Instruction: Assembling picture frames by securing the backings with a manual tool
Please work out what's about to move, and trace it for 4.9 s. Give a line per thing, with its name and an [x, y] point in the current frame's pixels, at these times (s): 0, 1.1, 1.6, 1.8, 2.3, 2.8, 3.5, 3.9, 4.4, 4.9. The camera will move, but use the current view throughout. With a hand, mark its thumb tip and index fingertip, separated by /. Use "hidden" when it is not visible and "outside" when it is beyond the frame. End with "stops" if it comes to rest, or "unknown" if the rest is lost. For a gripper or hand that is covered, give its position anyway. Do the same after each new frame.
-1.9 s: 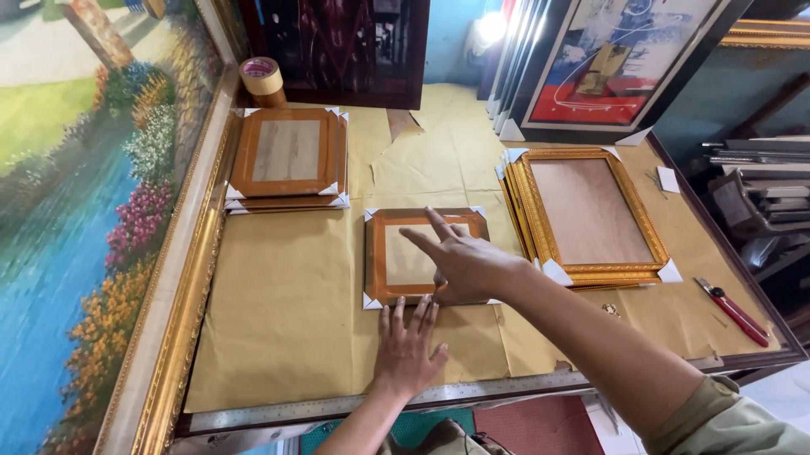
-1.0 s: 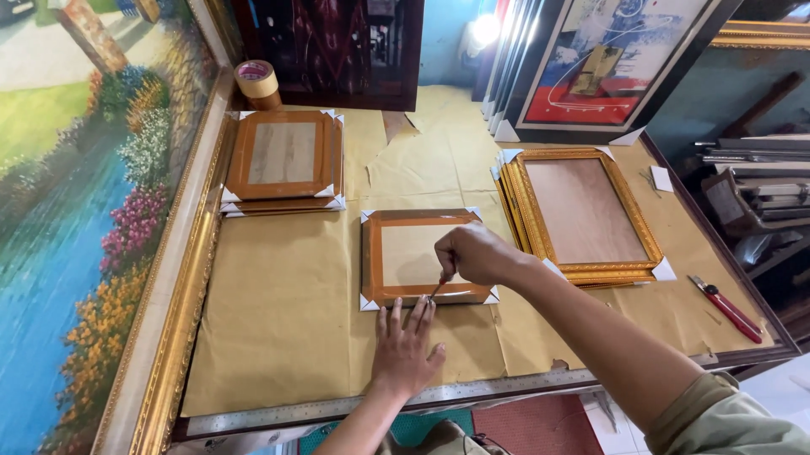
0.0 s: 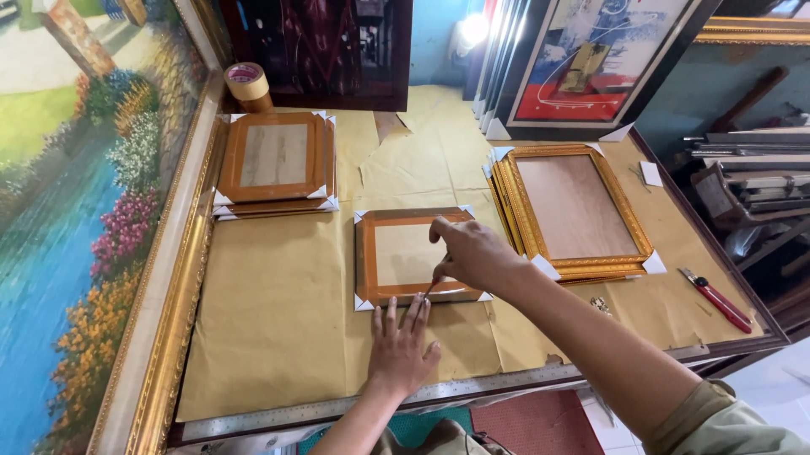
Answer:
right hand: [434, 277]/[437, 243] [437, 276]/[442, 273] [442, 287]/[400, 212] [404, 275]/[418, 206] [439, 270]/[441, 248] [463, 270]/[407, 231] [444, 258]/[446, 252] [468, 253]/[411, 245] [465, 247]/[444, 247] [446, 269]/[445, 268]

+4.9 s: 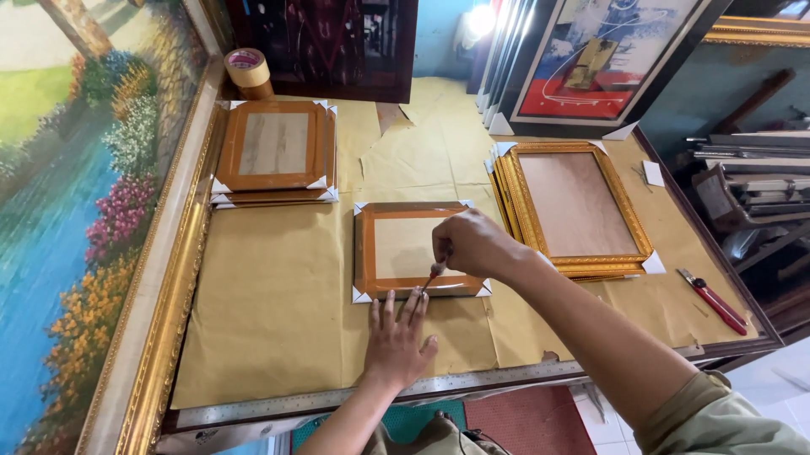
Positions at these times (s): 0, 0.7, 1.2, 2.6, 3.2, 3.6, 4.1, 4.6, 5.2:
small screwdriver: [437, 269] [444, 267] [433, 273] [435, 274] [435, 272] [429, 279] [432, 281] [430, 283] [423, 281]
left hand: [436, 338]/[426, 296] [436, 340]/[424, 297] [438, 339]/[425, 297] [440, 341]/[428, 298] [431, 346]/[424, 300] [432, 347]/[426, 301] [432, 347]/[426, 301] [439, 349]/[424, 304] [442, 356]/[421, 303]
right hand: [445, 265]/[444, 264] [482, 251]/[454, 241] [434, 269]/[419, 237] [436, 272]/[432, 266] [433, 248]/[440, 246] [424, 273]/[424, 268] [437, 277]/[447, 267] [427, 277]/[426, 250] [425, 272]/[432, 265]

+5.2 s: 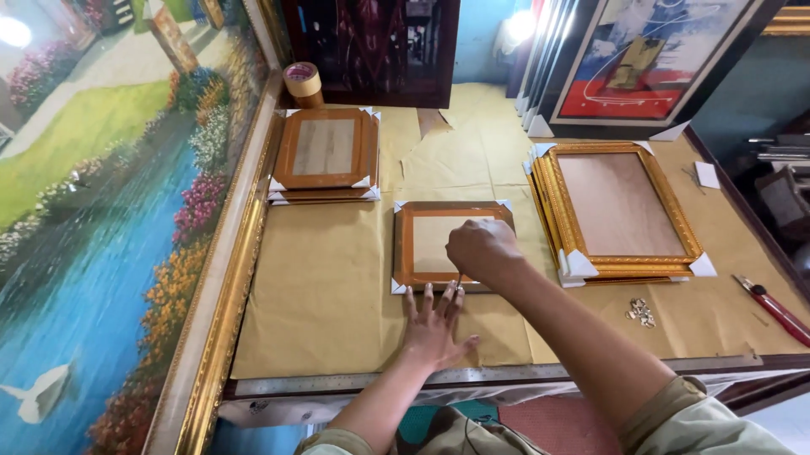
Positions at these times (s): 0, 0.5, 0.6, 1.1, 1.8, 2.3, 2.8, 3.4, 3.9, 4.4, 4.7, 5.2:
left hand: [477, 343]/[458, 294] [482, 335]/[463, 291] [482, 335]/[463, 290] [482, 337]/[462, 291] [480, 331]/[462, 291] stops
right hand: [463, 264]/[469, 257] [476, 259]/[471, 268] [477, 259]/[473, 267] [468, 262]/[459, 262] [468, 264]/[469, 238] [473, 247]/[464, 243] [446, 246]/[462, 258] [466, 252]/[471, 253] [456, 275]/[454, 215] [468, 270]/[461, 261] [462, 272]/[443, 231] [462, 262]/[452, 246]

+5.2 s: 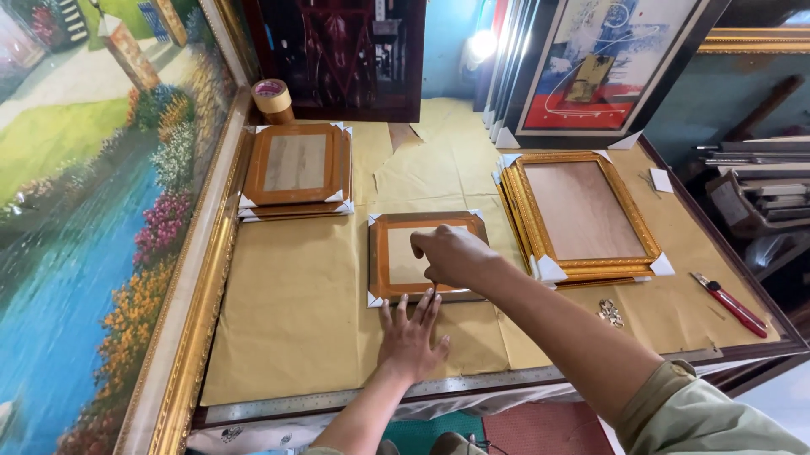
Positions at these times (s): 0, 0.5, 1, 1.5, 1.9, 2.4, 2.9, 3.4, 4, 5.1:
right hand: [434, 272]/[423, 257] [438, 268]/[438, 253] [459, 259]/[440, 274] [453, 270]/[428, 261] [433, 280]/[430, 282] [447, 268]/[438, 258] [443, 275]/[442, 264] [432, 253]/[475, 268] [456, 267]/[437, 280] [411, 261]/[448, 258]

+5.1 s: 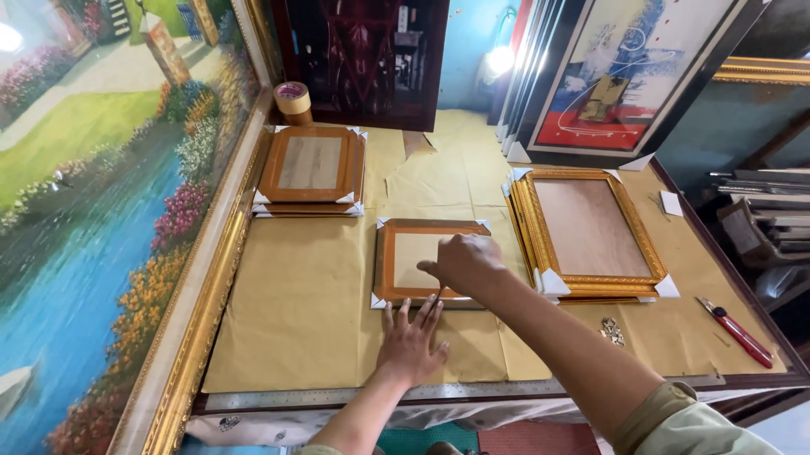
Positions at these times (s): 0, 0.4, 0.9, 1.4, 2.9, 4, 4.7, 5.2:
right hand: [417, 264]/[453, 264] [447, 274]/[448, 275] [423, 263]/[452, 252] [446, 262]/[437, 256] [421, 265]/[458, 280] [445, 267]/[443, 254] [419, 249]/[460, 271] [464, 264]/[449, 277]

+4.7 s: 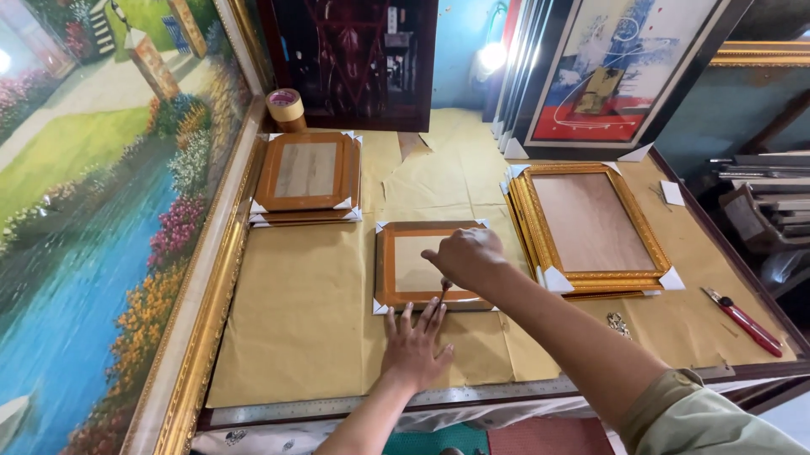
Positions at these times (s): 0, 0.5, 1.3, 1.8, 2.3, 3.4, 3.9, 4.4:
right hand: [420, 254]/[462, 274] [466, 267]/[451, 281] [450, 279]/[436, 273] [459, 279]/[464, 267] [456, 261]/[419, 257] [444, 280]/[438, 268] [462, 268]/[448, 290] [458, 279]/[452, 272]

